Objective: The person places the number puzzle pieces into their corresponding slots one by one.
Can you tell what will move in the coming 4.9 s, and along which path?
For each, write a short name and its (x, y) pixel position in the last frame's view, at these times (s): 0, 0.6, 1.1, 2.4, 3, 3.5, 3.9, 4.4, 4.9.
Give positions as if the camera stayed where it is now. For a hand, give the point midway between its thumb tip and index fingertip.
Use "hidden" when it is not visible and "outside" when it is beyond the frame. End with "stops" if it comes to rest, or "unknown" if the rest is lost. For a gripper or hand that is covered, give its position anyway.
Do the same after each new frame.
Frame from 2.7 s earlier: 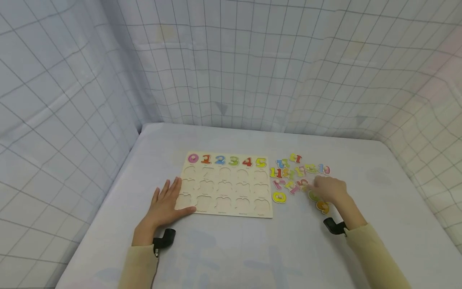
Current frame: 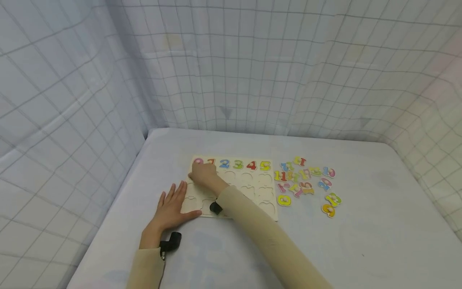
pink number 7 piece: (284, 187) (284, 187) (284, 187) (283, 189) (253, 188) (223, 179) (214, 177) stops
right hand: (186, 170) (187, 170) (206, 175) (273, 189) (248, 184) (219, 176) (210, 175) (206, 177) (207, 178)

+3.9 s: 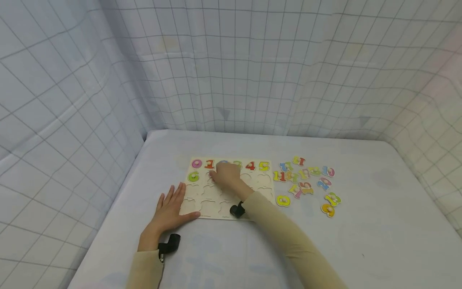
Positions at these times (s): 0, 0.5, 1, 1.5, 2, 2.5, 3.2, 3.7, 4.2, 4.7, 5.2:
yellow number 8 piece: (283, 201) (283, 201) (283, 201) (283, 201) (283, 201) (283, 201) (285, 199) (253, 187) (228, 178) stops
right hand: (208, 174) (204, 177) (205, 177) (211, 184) (242, 190) (274, 202) (277, 200) (247, 187) (222, 179) stops

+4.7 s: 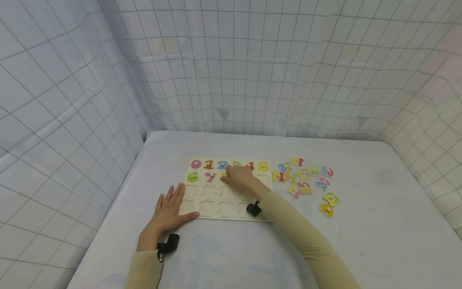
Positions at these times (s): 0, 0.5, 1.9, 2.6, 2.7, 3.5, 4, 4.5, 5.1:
orange number 9 piece: (326, 210) (326, 210) (324, 208) (312, 207) (305, 204) (244, 177) stops
right hand: (218, 179) (220, 180) (318, 212) (307, 209) (299, 206) (239, 179) (237, 179) (238, 180) (291, 166)

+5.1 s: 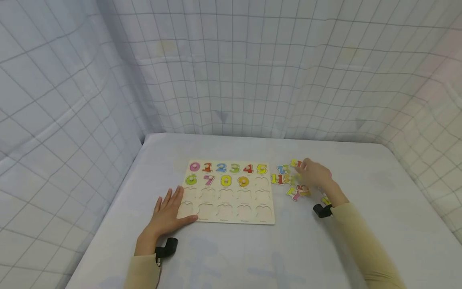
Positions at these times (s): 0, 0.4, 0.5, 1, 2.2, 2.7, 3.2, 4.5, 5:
blue and pink number 10 piece: hidden hidden hidden (324, 174) (260, 182) stops
yellow and red number 11 piece: (277, 179) (277, 179) (277, 179) (277, 179) hidden hidden hidden (248, 187) (201, 198)
right hand: (291, 169) (320, 173) (321, 174) (318, 174) (255, 183) (255, 184) (263, 180) (244, 186) (194, 197)

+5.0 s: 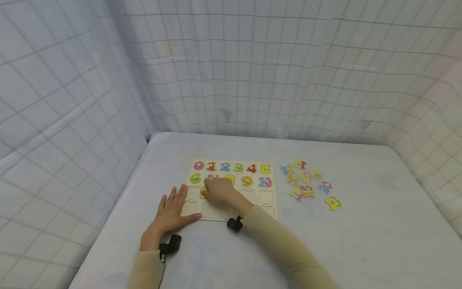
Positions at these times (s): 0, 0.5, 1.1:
yellow and red number 11 piece: (204, 193) (191, 193) (192, 192)
right hand: (198, 192) (183, 189) (187, 190)

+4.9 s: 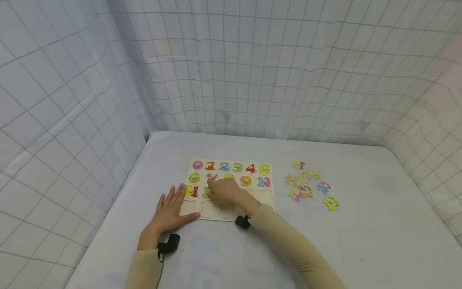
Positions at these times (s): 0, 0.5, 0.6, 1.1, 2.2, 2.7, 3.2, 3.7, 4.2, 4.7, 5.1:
yellow and green number 13 piece: (331, 203) (331, 203) (331, 203) (331, 203) hidden (330, 203) (320, 199) (256, 195) (228, 194) stops
right hand: (204, 191) (202, 190) (203, 190) (205, 192) (302, 196) (321, 202) (313, 199) (251, 194) (224, 193) (220, 193) (219, 194)

